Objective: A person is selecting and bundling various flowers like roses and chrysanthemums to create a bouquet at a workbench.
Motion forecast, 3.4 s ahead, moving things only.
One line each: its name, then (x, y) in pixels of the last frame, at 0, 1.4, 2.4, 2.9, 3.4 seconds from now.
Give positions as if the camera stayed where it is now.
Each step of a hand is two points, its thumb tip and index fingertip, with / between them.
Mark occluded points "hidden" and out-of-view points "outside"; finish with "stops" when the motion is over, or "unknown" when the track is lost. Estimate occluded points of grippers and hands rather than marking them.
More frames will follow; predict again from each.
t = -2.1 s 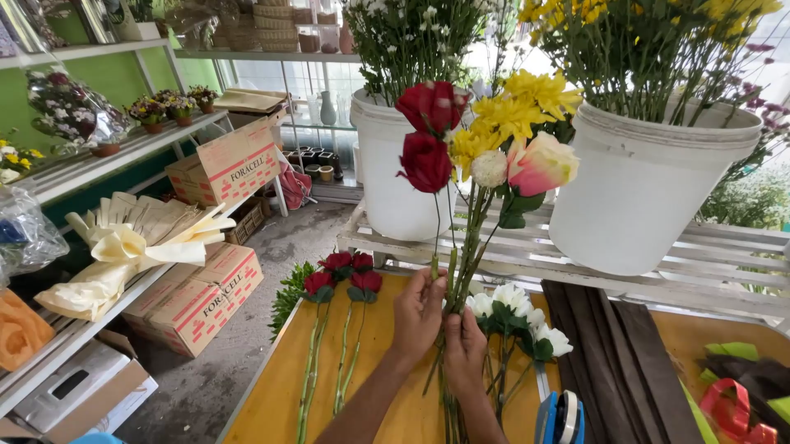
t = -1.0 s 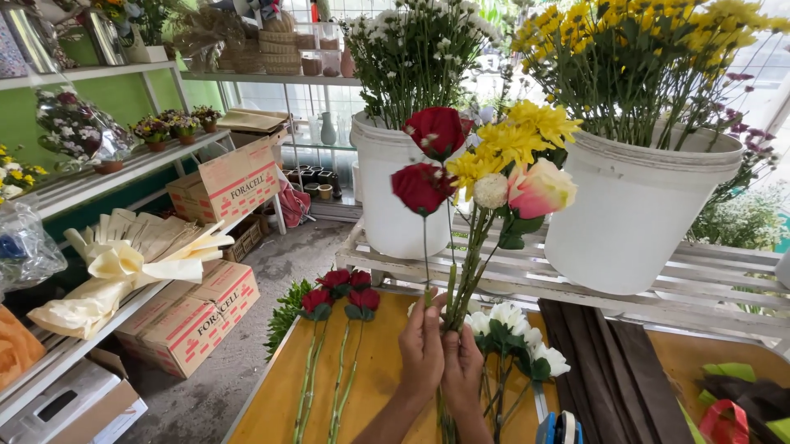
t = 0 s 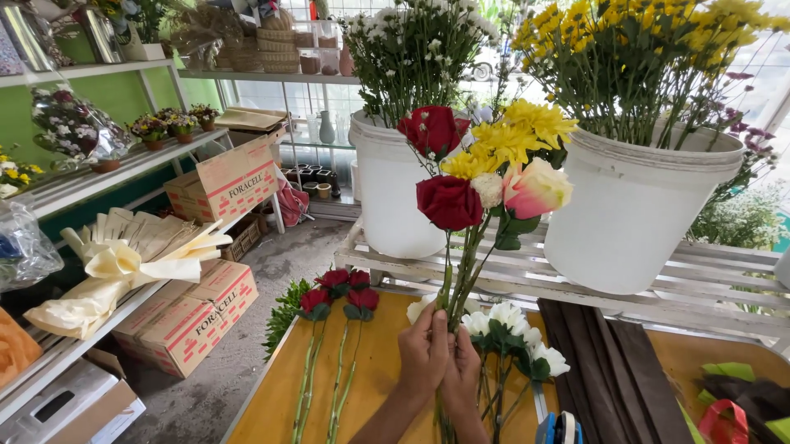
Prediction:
mixed flower bouquet: (484, 216) (481, 220) (488, 221) (472, 219) (431, 218)
red rose: (448, 210) (427, 199) (434, 185) (422, 190) (379, 201)
left hand: (443, 317)/(451, 306) (436, 308)/(447, 326) (440, 300)/(458, 306) (446, 322)/(444, 333) (422, 326)/(435, 324)
right hand: (446, 336)/(438, 341) (448, 337)/(438, 345) (447, 338)/(439, 347) (439, 339)/(423, 333) (419, 353)/(428, 323)

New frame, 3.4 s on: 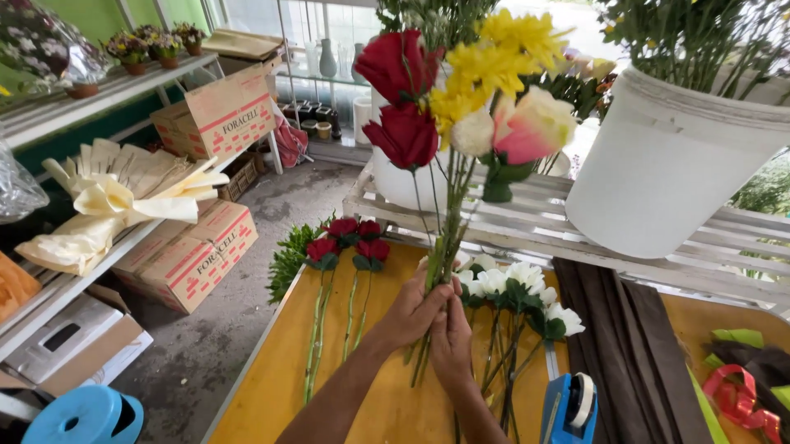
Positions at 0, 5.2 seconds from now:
mixed flower bouquet: (463, 166) (420, 146)
red rose: (405, 144) (373, 132)
left hand: (449, 286)/(462, 283) (401, 272)/(414, 283)

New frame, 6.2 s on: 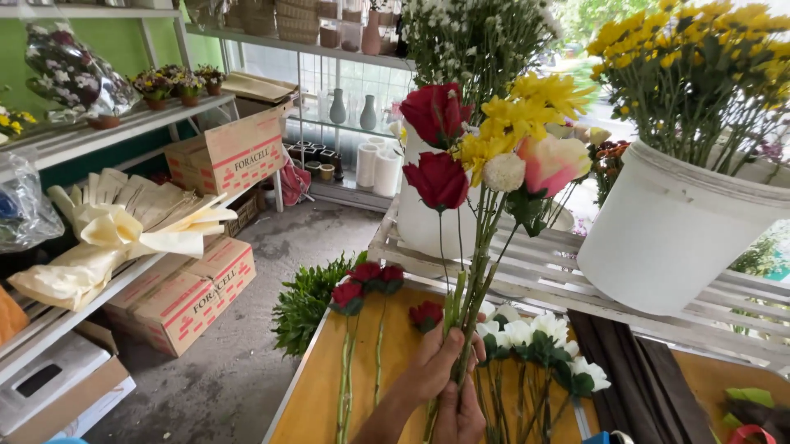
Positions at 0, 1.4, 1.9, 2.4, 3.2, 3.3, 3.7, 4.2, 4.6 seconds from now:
mixed flower bouquet: (490, 203) (483, 211) (476, 210) (406, 186) (428, 204) (436, 204) (466, 221) (475, 228) (485, 232)
red rose: (437, 187) (426, 194) (425, 195) (350, 175) (376, 196) (385, 197) (418, 208) (425, 212) (433, 214)
red rose: (426, 318) (426, 318) (426, 318) (426, 318) (505, 249) (514, 242) (684, 255) (611, 171) (619, 164)
left hand: (460, 329)/(486, 319) (451, 322)/(487, 322) (473, 337)/(463, 347) (428, 311)/(430, 323) (437, 316)/(442, 333) (444, 316)/(448, 338) (460, 328)/(461, 353) (468, 335)/(479, 344) (473, 339)/(484, 349)

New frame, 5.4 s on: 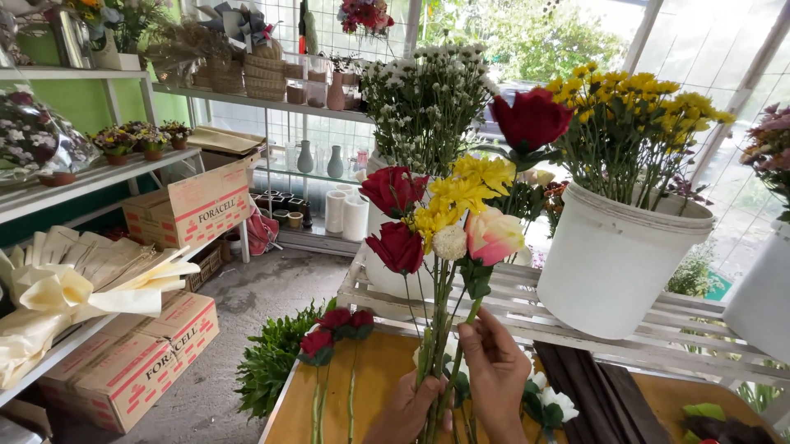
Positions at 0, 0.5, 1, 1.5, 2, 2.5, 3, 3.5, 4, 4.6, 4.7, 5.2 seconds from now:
mixed flower bouquet: (446, 265) (444, 264) (459, 271) (456, 270) (458, 269) (459, 267) (464, 271) (466, 270) (467, 268) (480, 278) (483, 277) (490, 275)
red rose: (397, 253) (395, 253) (412, 257) (409, 257) (410, 255) (413, 254) (419, 256) (421, 255) (422, 251) (435, 259) (438, 259) (447, 258)
red rose: (530, 131) (526, 125) (520, 126) (516, 125) (516, 128) (521, 131) (526, 132) (535, 129) (526, 135) (551, 137) (557, 138) (571, 137)
left hand: (438, 373)/(447, 393) (437, 372)/(448, 387) (447, 378)/(457, 393) (445, 377)/(459, 393) (447, 383)/(457, 403) (445, 380)/(459, 395) (447, 382)/(458, 399) (447, 381)/(445, 412) (449, 385)/(451, 416) (455, 398)/(467, 406) (457, 399)/(475, 382) (469, 406)/(473, 412)
right hand: (465, 332)/(477, 309) (467, 331)/(477, 309) (469, 330)/(477, 308) (467, 332)/(476, 309) (465, 341)/(469, 320) (467, 343)/(471, 323) (472, 350)/(472, 325) (425, 356)/(473, 322) (446, 362)/(436, 357) (431, 368)/(420, 389) (435, 367)/(435, 397) (443, 363)/(428, 368)

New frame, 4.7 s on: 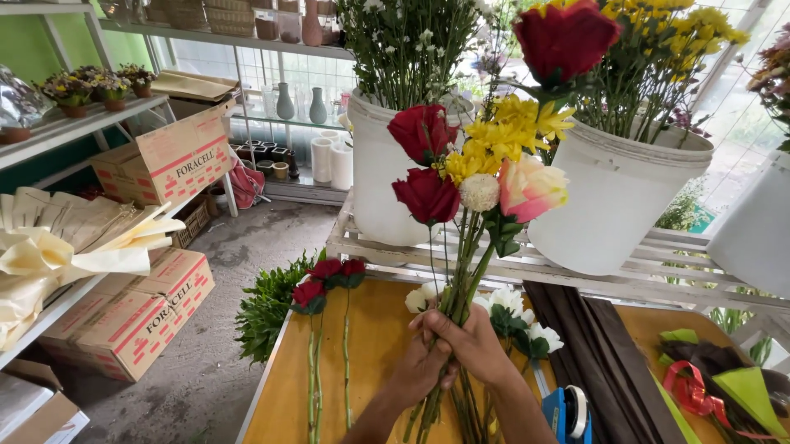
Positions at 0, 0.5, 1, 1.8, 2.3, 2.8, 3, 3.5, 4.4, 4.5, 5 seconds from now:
mixed flower bouquet: (474, 220) (482, 217) (499, 214) (510, 236) (521, 244) (523, 245) (522, 244) (489, 223) (487, 224) stops
red rose: (427, 202) (436, 201) (455, 196) (459, 213) (472, 219) (472, 219) (470, 219) (441, 205) (433, 205) (435, 205) (428, 204)
red rose: (563, 52) (571, 56) (594, 66) (631, 74) (669, 81) (673, 82) (665, 82) (587, 62) (599, 47) (614, 36) (654, 45)
left hand: (448, 340)/(466, 322) (460, 346)/(464, 351) (455, 333)/(467, 348) (468, 344)/(470, 357) (474, 348)/(471, 363) (473, 347)/(472, 361) (473, 344)/(470, 359) (462, 333)/(466, 346) (462, 339)/(467, 348) (462, 339)/(466, 349) (462, 338)/(473, 341)
right hand: (426, 312)/(426, 340) (434, 308)/(419, 313) (441, 302)/(425, 315) (488, 290)/(476, 269) (485, 271)/(482, 280) (483, 278)/(486, 272) (489, 272)/(491, 267) (510, 259)/(493, 250) (505, 260)/(495, 252) (508, 259)/(502, 268) (530, 249)/(528, 238)

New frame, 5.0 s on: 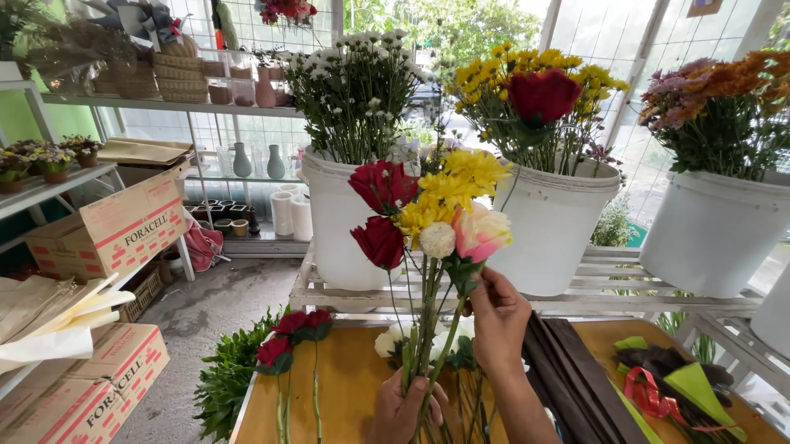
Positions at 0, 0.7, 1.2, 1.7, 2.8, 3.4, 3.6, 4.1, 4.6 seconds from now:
mixed flower bouquet: (433, 264) (437, 268) (437, 266) (433, 267) (435, 267) (439, 271) (445, 265) (457, 265) (449, 270)
red rose: (380, 248) (381, 251) (382, 247) (385, 253) (386, 252) (391, 255) (400, 249) (411, 247) (409, 252)
red rose: (541, 104) (505, 102) (498, 99) (493, 97) (496, 96) (506, 91) (520, 94) (544, 100) (536, 94)
left hand: (425, 373)/(437, 376) (432, 378)/(447, 374) (433, 372)/(443, 382) (428, 371)/(439, 384) (410, 370)/(439, 391) (421, 384)/(432, 349) (423, 381)/(445, 415) (432, 387)/(437, 416) (427, 384)/(446, 404)
right hand: (474, 279)/(471, 269) (454, 285)/(452, 286) (452, 290)/(446, 295) (460, 297)/(439, 302) (396, 355)/(388, 367) (400, 359)/(392, 373) (405, 350)/(404, 368) (405, 345)/(415, 356) (406, 337)/(418, 364)

